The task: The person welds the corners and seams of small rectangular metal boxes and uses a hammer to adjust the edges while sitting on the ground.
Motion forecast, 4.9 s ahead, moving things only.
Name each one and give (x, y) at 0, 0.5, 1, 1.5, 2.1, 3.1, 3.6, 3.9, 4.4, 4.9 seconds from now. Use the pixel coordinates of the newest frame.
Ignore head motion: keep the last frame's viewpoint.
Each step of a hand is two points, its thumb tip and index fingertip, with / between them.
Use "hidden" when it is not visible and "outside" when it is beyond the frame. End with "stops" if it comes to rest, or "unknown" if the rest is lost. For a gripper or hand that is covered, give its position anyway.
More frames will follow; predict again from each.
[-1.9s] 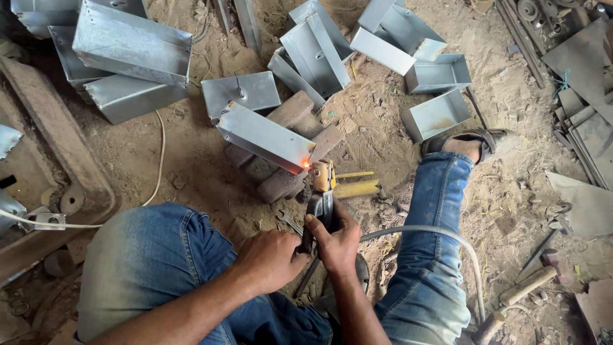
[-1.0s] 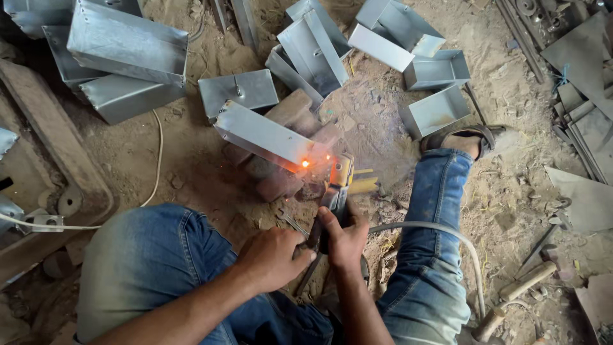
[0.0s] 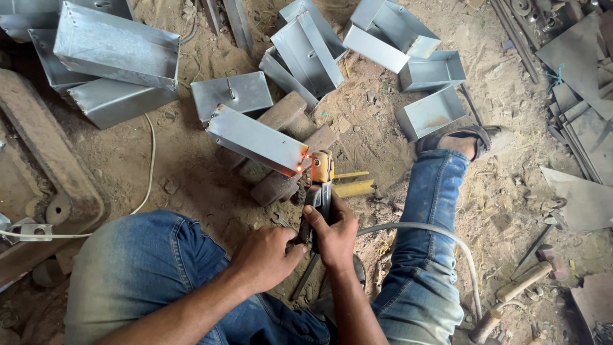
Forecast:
yellow and black welding electrode holder: (319, 190) (318, 193) (333, 191) (323, 192) (317, 192) (327, 188) (325, 186) (323, 185) (323, 192) (329, 187)
left hand: (304, 250)/(295, 252) (304, 251)/(293, 252) (304, 247)/(297, 243) (308, 252)/(295, 253) (305, 252)/(291, 255) (312, 249)/(302, 237) (314, 254)/(303, 242) (313, 253)/(301, 243) (313, 252)/(303, 237) (314, 258)/(300, 252)
right hand: (307, 211)/(319, 191) (306, 212)/(321, 192) (318, 205)/(326, 190) (310, 208)/(318, 190) (306, 210)/(317, 192) (314, 204)/(322, 186) (313, 201)/(323, 181) (312, 201)/(333, 179) (314, 203)/(317, 187) (318, 201)/(333, 180)

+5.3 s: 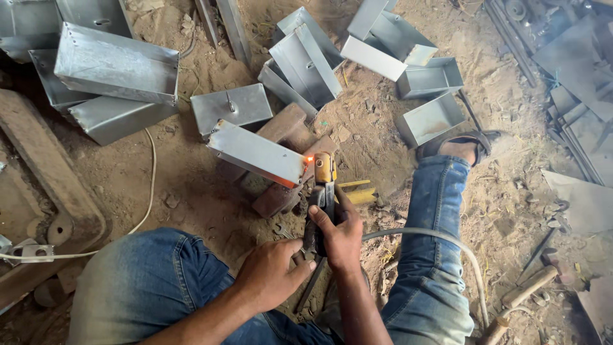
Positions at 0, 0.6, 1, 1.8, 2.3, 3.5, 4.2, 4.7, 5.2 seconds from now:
rectangular sheet-metal box: (256, 153) (256, 153) (256, 153) (247, 138) (248, 135) (257, 117) stops
yellow and black welding electrode holder: (322, 194) (334, 199) (343, 203) (352, 212) (358, 214) outside (421, 303) (426, 302) (427, 305)
left hand: (312, 266)/(299, 261) (313, 264)/(309, 246) (309, 278)/(296, 267) (240, 164)/(244, 139) (239, 134)/(243, 132) (261, 175)/(261, 160) (258, 184)/(260, 178) (249, 179)/(252, 173) (249, 181)/(252, 174)
right hand: (311, 209)/(333, 184) (318, 212)/(329, 198) (340, 213)/(340, 195) (372, 219)/(344, 194) (386, 220)/(344, 196) outside (408, 305)/(424, 317) (413, 311)/(424, 320) (415, 313)/(429, 324)

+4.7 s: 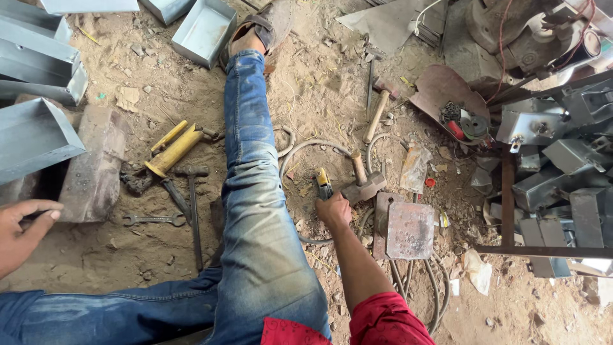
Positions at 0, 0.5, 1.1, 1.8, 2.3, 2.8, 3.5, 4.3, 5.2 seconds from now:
rectangular sheet-metal box: (29, 140) (29, 140) (29, 140) (29, 140) (21, 148) (25, 147) (32, 146) (41, 136) (39, 150)
yellow and black welding electrode holder: (325, 188) (327, 189) (355, 103) (159, 171) (167, 172) (159, 173) (164, 178) (351, 219) (343, 233)
left hand: (60, 213)/(63, 205) (61, 214)/(63, 205) (40, 215)/(40, 205) outside outside (1, 195)/outside (13, 177)/(19, 172) (39, 166)/(39, 166) (22, 161)/(16, 159)
right hand: (318, 202)/(333, 202) (320, 202)/(339, 201) (339, 127)/(342, 118) (158, 173)/(150, 173) (159, 179)/(162, 170) (147, 180)/(150, 170) (150, 189)/(157, 178) (340, 239)/(353, 221) (350, 211)/(358, 199)

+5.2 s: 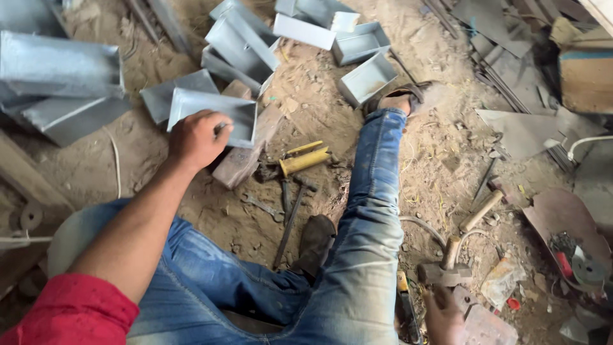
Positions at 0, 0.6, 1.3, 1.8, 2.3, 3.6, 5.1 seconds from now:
rectangular sheet-metal box: (215, 117) (212, 123) (210, 119) (221, 123) (202, 129) (213, 125) (217, 116)
small metal-handled hammer: (293, 217) (302, 215) (312, 207) (318, 178) (295, 183) (292, 177) (297, 143)
left hand: (229, 126)/(226, 123) (223, 131)/(231, 125) (231, 145)/(230, 135) (224, 144)/(225, 144) (222, 134)/(216, 133) (223, 149)/(225, 146) (225, 139)/(225, 139)
right hand: (426, 290)/(436, 282) (296, 210)/(306, 215) (300, 206)/(309, 209) (317, 183)/(315, 180) (286, 189)/(292, 184) (289, 187)/(295, 178) (305, 160)/(301, 134)

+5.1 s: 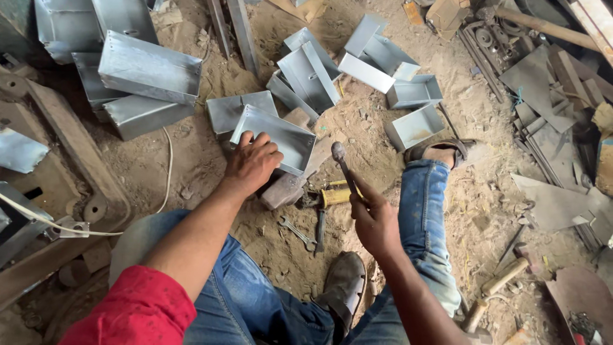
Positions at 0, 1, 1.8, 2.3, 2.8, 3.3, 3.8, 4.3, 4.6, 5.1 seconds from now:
rectangular sheet-metal box: (274, 140) (304, 150) (310, 155) (304, 151) (304, 150) (303, 150) (307, 149) (306, 159) (305, 159) (297, 163)
small metal-handled hammer: (351, 182) (356, 214) (386, 188) (365, 203) (427, 215) (369, 189) (363, 168) (354, 158) (372, 177) (354, 230)
left hand: (275, 162)/(275, 162) (301, 176)/(291, 171) (300, 176)/(293, 177) (295, 173)/(290, 173) (296, 176)/(289, 179) (296, 179)/(291, 182) (297, 178)/(296, 178) (295, 185)/(291, 185) (288, 183)/(287, 184) (297, 160)/(293, 153)
right hand: (354, 199)/(353, 173) (353, 226)/(354, 210) (387, 214)/(368, 237) (355, 218)/(346, 236) (407, 226)/(383, 232) (373, 201)/(359, 227) (368, 184)/(361, 212) (363, 160)/(363, 192) (376, 180)/(370, 208) (357, 229)/(349, 252)

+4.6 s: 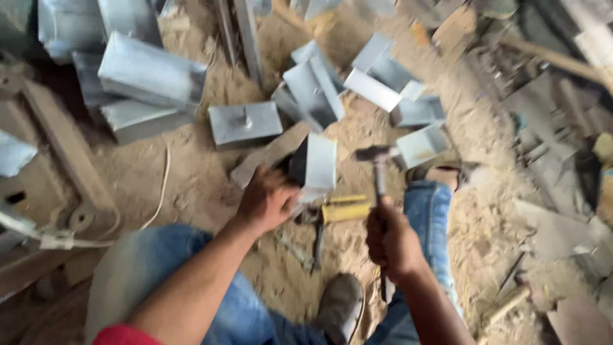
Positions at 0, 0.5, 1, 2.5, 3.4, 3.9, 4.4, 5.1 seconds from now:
rectangular sheet-metal box: (312, 168) (304, 171) (266, 188) (264, 196) (311, 171) (314, 177) (311, 177) (311, 170)
small metal-handled hammer: (380, 192) (356, 244) (334, 244) (336, 238) (354, 232) (338, 226) (337, 226) (329, 223)
left hand: (293, 191)/(292, 191) (305, 169)/(301, 161) (280, 179)/(281, 171) (278, 192)/(282, 184) (290, 185)/(287, 178) (291, 191)/(290, 186) stops
right hand: (384, 195)/(376, 224) (359, 243)/(350, 266) (342, 249)/(332, 273) (338, 248)/(331, 272) (363, 242)/(346, 266) (346, 236)/(333, 265) (345, 236)/(333, 266) (336, 233)/(327, 265)

